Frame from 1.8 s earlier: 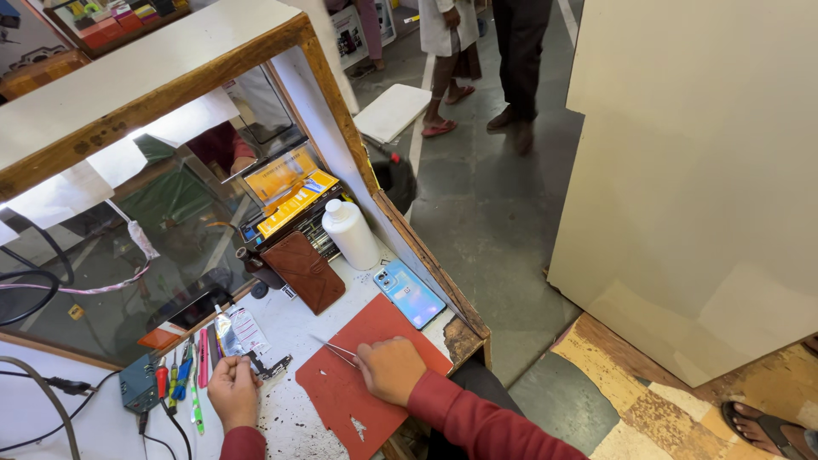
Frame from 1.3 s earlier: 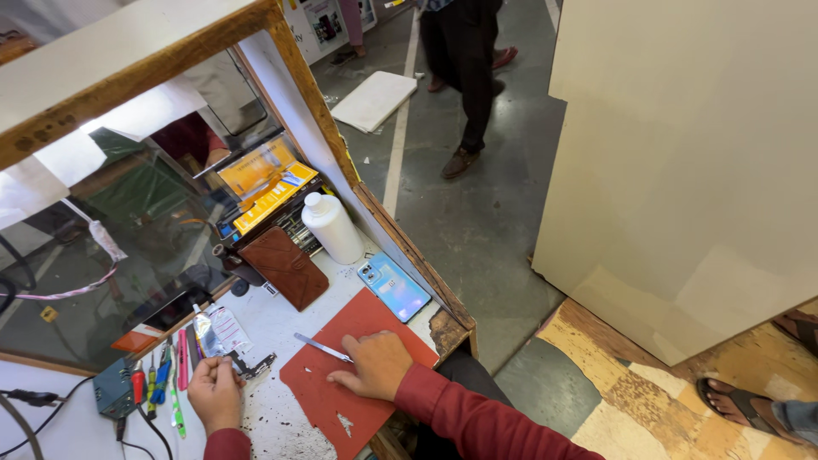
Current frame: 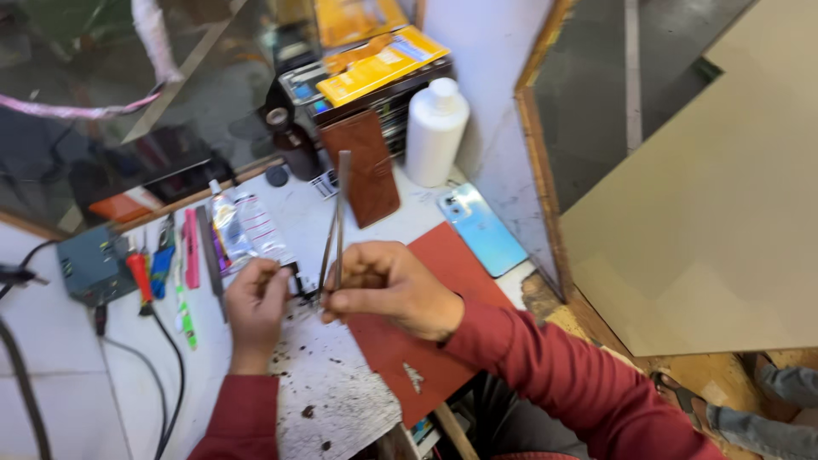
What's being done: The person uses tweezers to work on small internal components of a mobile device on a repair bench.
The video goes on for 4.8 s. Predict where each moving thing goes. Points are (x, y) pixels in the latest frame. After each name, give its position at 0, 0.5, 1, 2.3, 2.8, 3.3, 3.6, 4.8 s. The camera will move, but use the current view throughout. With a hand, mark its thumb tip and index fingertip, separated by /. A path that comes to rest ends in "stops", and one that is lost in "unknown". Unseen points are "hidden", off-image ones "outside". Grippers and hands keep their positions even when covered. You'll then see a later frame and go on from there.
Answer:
metal tweezers: (337, 227) (329, 237) (326, 233) (313, 287) (317, 290) (317, 275) (322, 261) (333, 259)
black charging-port flex board: (300, 286) (299, 304) (307, 302) hidden hidden hidden (305, 294) (299, 275)
left hand: (284, 271)/(285, 277) (271, 293)/(272, 300) (278, 294)/(277, 297) unknown
right hand: (348, 293)/(341, 282) (315, 262)/(322, 277) (319, 249)/(325, 235) (318, 297)/(321, 296) (321, 297)/(309, 280) (317, 289)/(323, 293) (316, 273)/(322, 278) (307, 279)/(313, 280)

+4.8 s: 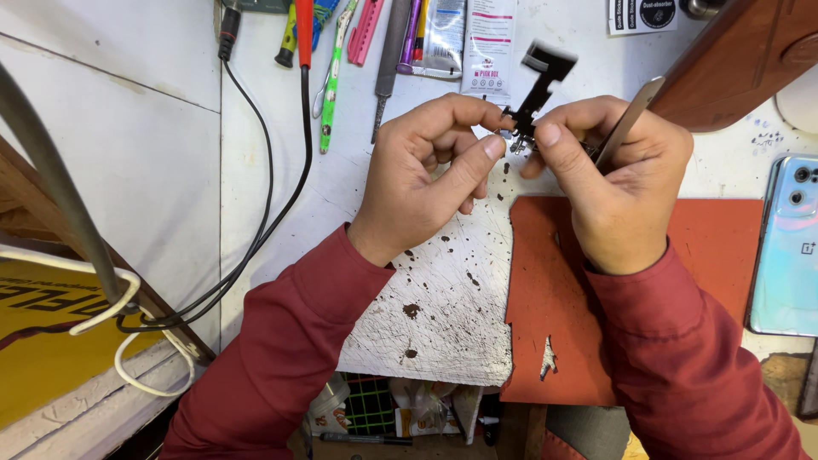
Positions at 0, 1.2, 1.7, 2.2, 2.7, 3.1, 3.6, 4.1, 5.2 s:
metal tweezers: (624, 128) (629, 138) hidden hidden hidden (629, 109) (643, 99) (642, 98) (632, 97)
black charging-port flex board: (532, 105) (523, 106) (539, 66) (550, 36) (565, 51) (536, 90) stops
left hand: (498, 146)/(508, 129) (494, 147)/(502, 131) (535, 112)/(544, 78) (524, 103)/(528, 86) (531, 108)/(538, 94) (513, 130)/(520, 112) (515, 132)/(522, 114) (513, 130)/(517, 112) (514, 128)/(514, 105)
right hand: (544, 128)/(545, 131) (540, 122)/(547, 131) (534, 63)/(532, 85) (555, 74)/(559, 95) (568, 92)/(565, 110) (557, 117)/(548, 127) (565, 114)/(556, 129) (560, 115)/(555, 137) (555, 111)/(552, 127)

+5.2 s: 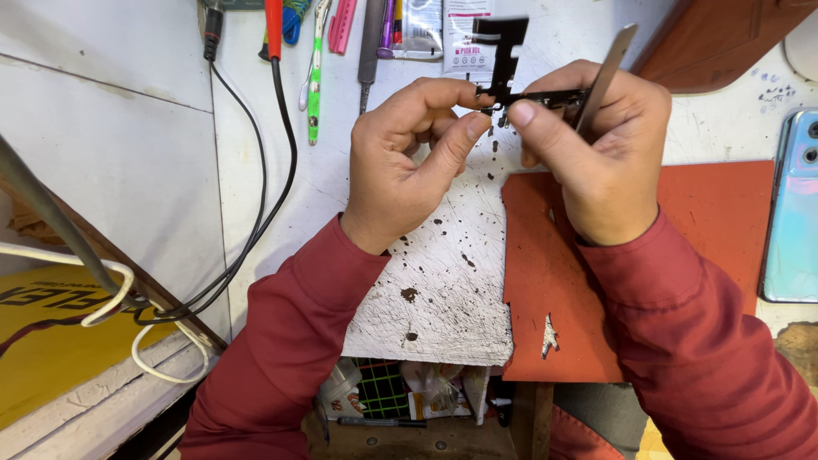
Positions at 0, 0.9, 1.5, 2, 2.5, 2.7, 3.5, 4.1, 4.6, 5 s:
metal tweezers: (602, 83) (592, 74) (615, 41) (637, 12) (653, 29) (644, 31) (732, 32) (687, 83) (675, 82) (666, 90)
black charging-port flex board: (504, 82) (451, 87) (542, 31) (532, 15) (534, 35) (527, 33) (576, 30) (550, 33) (559, 59) (564, 69)
left hand: (483, 123)/(481, 100) (413, 111)/(401, 105) (492, 90)/(489, 69) (495, 74)/(496, 66) (504, 86)/(504, 47) (496, 78)/(494, 51) (523, 44)/(526, 58) (522, 65)/(522, 52) (538, 70)/(538, 42) (544, 78)/(534, 60)
right hand: (523, 103)/(523, 120) (525, 132)/(520, 117) (530, 75)/(544, 80) (523, 60)/(534, 59) (531, 90)/(536, 83) (535, 89)/(546, 87) (603, 70)/outside (557, 74)/(578, 64) (555, 78)/(574, 62) (551, 82)/(571, 70)

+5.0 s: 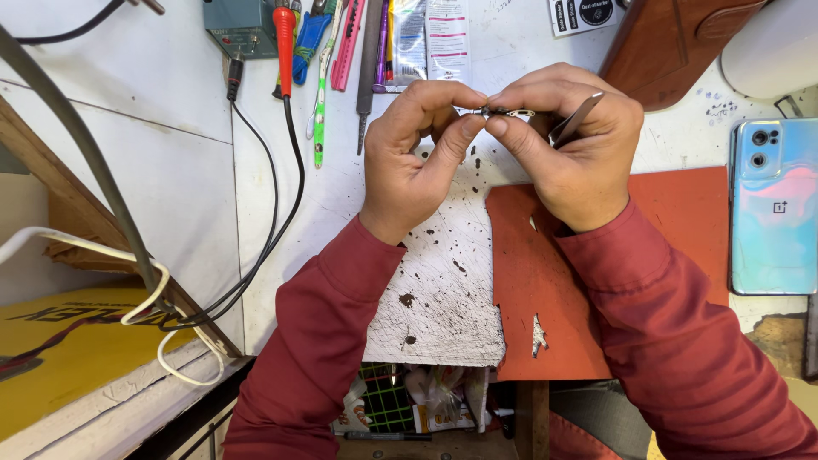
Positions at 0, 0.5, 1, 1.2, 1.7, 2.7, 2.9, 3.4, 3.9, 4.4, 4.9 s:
metal tweezers: (574, 121) (578, 120) (582, 128) (582, 129) (579, 132) (569, 117) (568, 114) (587, 106) (588, 99) (548, 97) (512, 96)
black charging-port flex board: (496, 111) (502, 110) (509, 113) (509, 113) (511, 113) (487, 99) (489, 96) (492, 88) (494, 84) (484, 93) (456, 84)
left hand: (482, 119)/(472, 106) (484, 124)/(478, 109) (485, 127)/(484, 107) (487, 130)/(486, 110) (487, 131)/(483, 113) (461, 106)/(456, 81) (461, 106)/(452, 77) (451, 98)/(452, 75) (458, 93)/(464, 92) (427, 107)/(417, 99) (383, 106)/(374, 129)
right hand: (489, 121)/(502, 111) (495, 116)/(512, 116) (498, 116)/(515, 117) (500, 117)/(514, 118) (501, 117)/(514, 118) (499, 122)/(500, 93) (511, 122)/(514, 81) (507, 108)/(515, 97) (512, 105)/(516, 95) (484, 110)/(485, 78) (476, 125)/(474, 106)

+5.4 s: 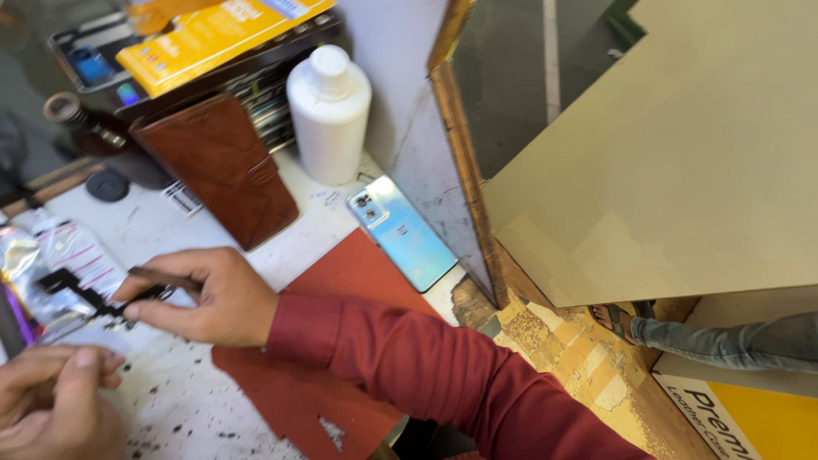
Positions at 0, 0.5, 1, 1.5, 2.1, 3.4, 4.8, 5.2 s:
metal tweezers: (169, 280) (194, 270) (196, 272) (194, 274) (195, 277) (191, 282) (194, 279) (186, 282)
black charging-port flex board: (102, 303) (117, 305) (125, 306) (130, 305) (134, 306) (141, 311) (146, 306) (138, 314)
left hand: (80, 364)/(92, 386) (78, 344)/(83, 350) (120, 334)/(94, 332) (131, 332)/(113, 331) (122, 333)/(117, 323) (112, 338)/(113, 329) (124, 342)/(112, 336) (122, 350)/(105, 340)
right hand: (133, 315)/(128, 306) (141, 305)/(140, 299) (143, 305)/(144, 297) (136, 316)/(139, 291) (137, 316)/(141, 295) (134, 324)/(143, 309) (136, 318)/(152, 305) (139, 320)/(146, 311)

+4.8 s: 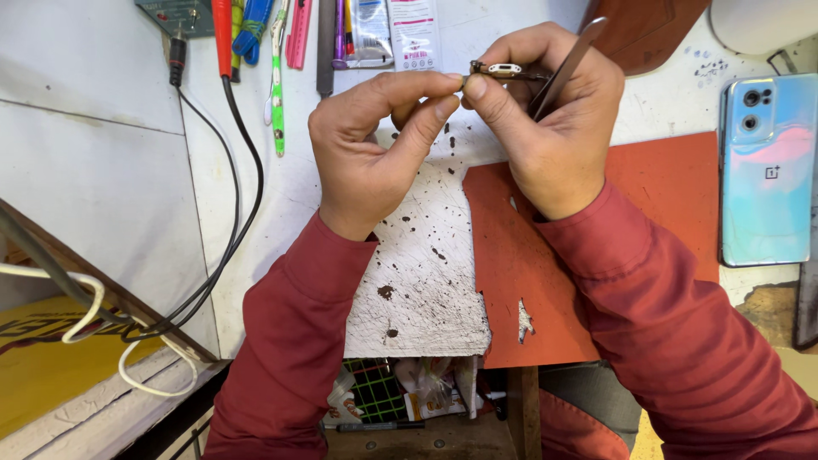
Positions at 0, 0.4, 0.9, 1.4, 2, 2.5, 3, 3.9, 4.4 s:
metal tweezers: (565, 72) (556, 70) (522, 77) (569, 64) (565, 77) (558, 72) (586, 65) (565, 54) outside
black charging-port flex board: (493, 70) (481, 76) (465, 76) (460, 64) (465, 75) (456, 76) (441, 74) (435, 47) (505, 134)
left hand: (446, 100)/(447, 84) (442, 108)/(441, 84) (438, 96)/(428, 80) (442, 85)/(433, 59) (416, 78)/(410, 55) (401, 77)/(410, 92) (416, 93)/(417, 91) (429, 68)/(429, 71) (506, 158)/(490, 158)
right hand: (471, 78)/(491, 73) (469, 83)/(482, 77) (453, 95)/(464, 78) (494, 68)/(485, 68) (462, 97)/(476, 69) (470, 108)/(486, 77) (474, 88)/(496, 59) (468, 77)/(484, 51) outside

